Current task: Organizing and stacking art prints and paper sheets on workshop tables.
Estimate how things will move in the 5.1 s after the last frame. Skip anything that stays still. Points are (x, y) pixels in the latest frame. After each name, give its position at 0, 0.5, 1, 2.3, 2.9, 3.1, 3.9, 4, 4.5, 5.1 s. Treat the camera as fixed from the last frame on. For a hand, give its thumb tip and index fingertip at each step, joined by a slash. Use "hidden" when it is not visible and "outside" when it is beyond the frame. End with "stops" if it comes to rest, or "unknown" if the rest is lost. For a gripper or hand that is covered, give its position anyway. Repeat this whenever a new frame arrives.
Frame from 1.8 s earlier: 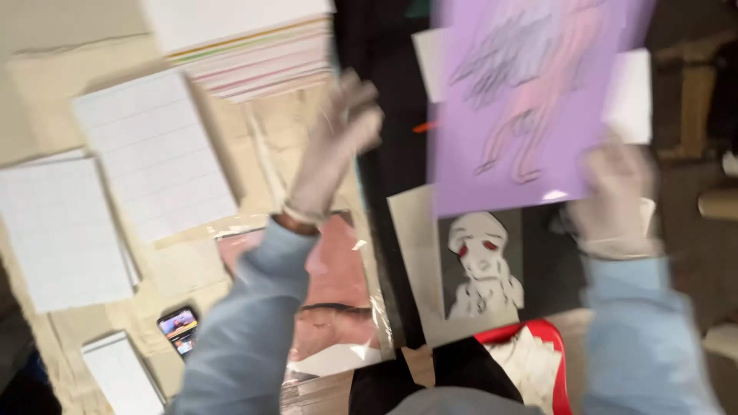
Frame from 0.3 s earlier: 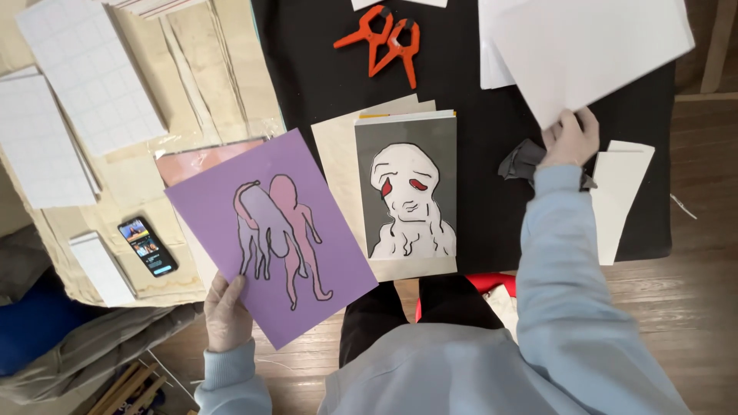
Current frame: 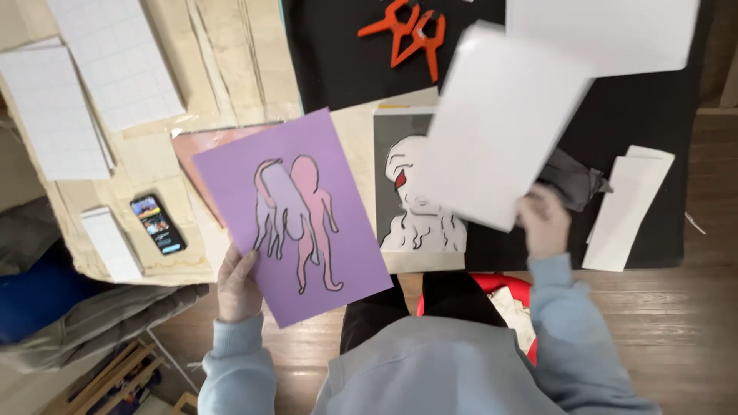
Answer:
purple art print with white back: (293, 217) (334, 215) (501, 210) (447, 178) (429, 176) (410, 181) (303, 164) stops
thin white paper sheet: (503, 127) (433, 181) (381, 158) (381, 158) hidden hidden hidden hidden hidden hidden
left hand: (251, 252)/(252, 227) (290, 244)/(290, 223) (425, 217)/(422, 190) (406, 207)/(385, 172) (400, 200)/(367, 172) (358, 168)/(314, 146) outside outside outside outside
right hand: (523, 196)/(530, 181) (469, 225)/(476, 214) (468, 211)/(462, 194) (472, 197)/(495, 171) (456, 197)/(473, 172) (450, 160)/(467, 134) outside outside outside outside

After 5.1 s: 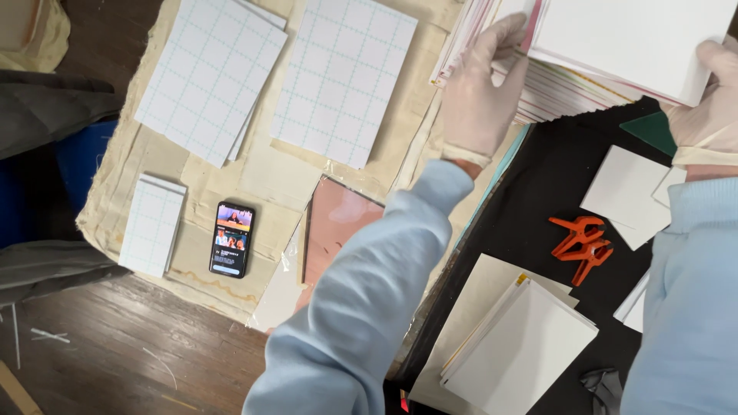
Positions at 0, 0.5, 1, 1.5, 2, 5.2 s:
batch of white-backed prints with pink edge: (628, 40) (698, 78) (584, 371) (541, 377) (536, 367) (525, 351)
batch of white-backed prints with yellow edge: hidden (538, 20) hidden hidden hidden (598, 20)
left hand: (525, 58)/(521, 14) (574, 88)/(555, 38) (534, 378)/(539, 325) (499, 382)/(495, 343) (497, 363)/(476, 328) unknown
right hand: (706, 48)/(695, 21) outside outside/(610, 404) outside/(545, 406) (534, 404)/(556, 392) (665, 9)/(659, 9)

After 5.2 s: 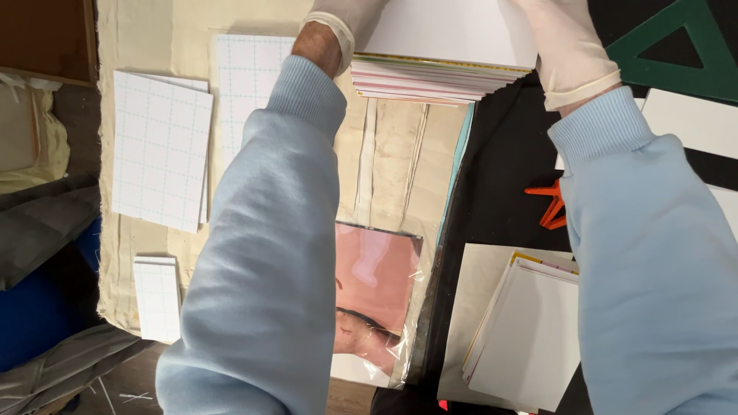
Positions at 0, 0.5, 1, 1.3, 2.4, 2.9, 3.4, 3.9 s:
batch of white-backed prints with yellow edge: (444, 29) (447, 36) (460, 31) (474, 28) (488, 30) (504, 40) (587, 113) (565, 387)

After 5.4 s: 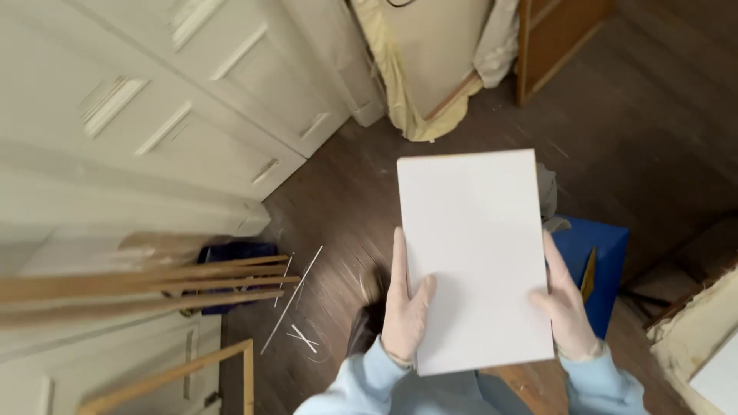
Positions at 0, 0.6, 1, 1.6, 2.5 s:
batch of white-backed prints with yellow edge: (475, 261) (557, 51) outside outside outside
left hand: (432, 278)/(399, 231) outside outside outside outside
right hand: (529, 294)/(539, 233) (600, 31)/(615, 32) outside outside outside

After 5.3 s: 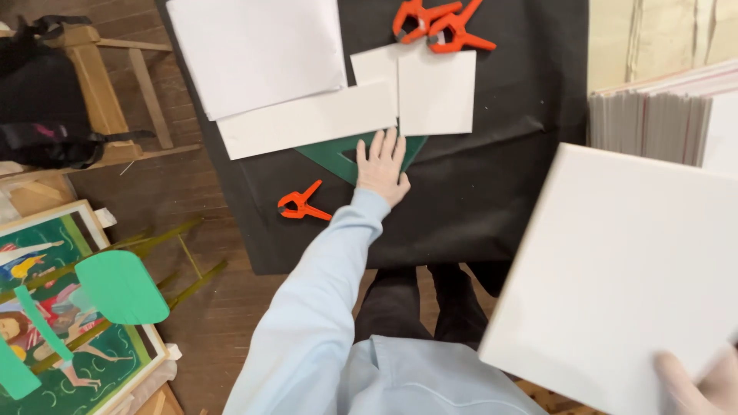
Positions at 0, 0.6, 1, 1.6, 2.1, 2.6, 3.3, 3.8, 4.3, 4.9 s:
batch of white-backed prints with yellow edge: (628, 288) (500, 255) (510, 251) (469, 205) (535, 202) stops
batch of white-backed prints with green edge: (724, 133) (724, 133) (724, 133) (724, 133) (724, 133) (723, 179) (737, 186) outside outside (491, 247)
left hand: (403, 177)/(401, 137) (441, 238)/(450, 224) (455, 259)/(462, 234) (433, 217)/(425, 201) (607, 256)/(586, 225) (713, 248)/(662, 217) (726, 250)/(678, 215) (721, 250)/(677, 216) (700, 232)/(664, 208) (479, 304)/(451, 267)
right hand: (686, 344)/(704, 317) (539, 279)/(539, 253) (539, 267)/(541, 235) (509, 229)/(535, 209) outside outside outside outside outside (735, 370)/outside

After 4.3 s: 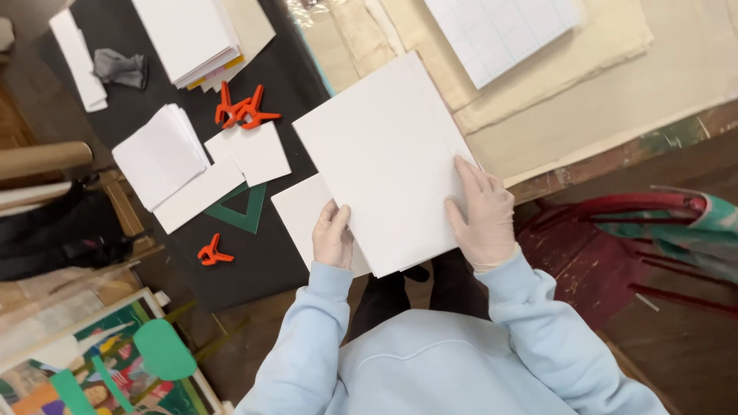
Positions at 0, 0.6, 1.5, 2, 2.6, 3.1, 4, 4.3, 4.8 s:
batch of white-backed prints with green edge: (386, 164) (258, 251) (298, 233) (298, 225) (298, 225) (298, 225) hidden hidden hidden
batch of white-backed prints with red edge: hidden (407, 166) (407, 166) (392, 164) (379, 165) (318, 196) (307, 235) (305, 228) (305, 228)
left hand: (344, 207)/(344, 196) (233, 290)/(224, 269) (295, 249)/(282, 239) (369, 218)/(360, 200) (359, 216)/(348, 200) (317, 240)/(309, 212) (302, 262)/(288, 252) (329, 246)/(314, 233) (368, 213)/(356, 196)
right hand: (450, 202)/(461, 158) (318, 293)/(312, 256) (337, 261)/(336, 239) (442, 202)/(467, 165) (438, 203)/(449, 170) (372, 252)/(362, 225) (346, 255)/(343, 229) (356, 269)/(351, 243) (442, 204)/(461, 166)

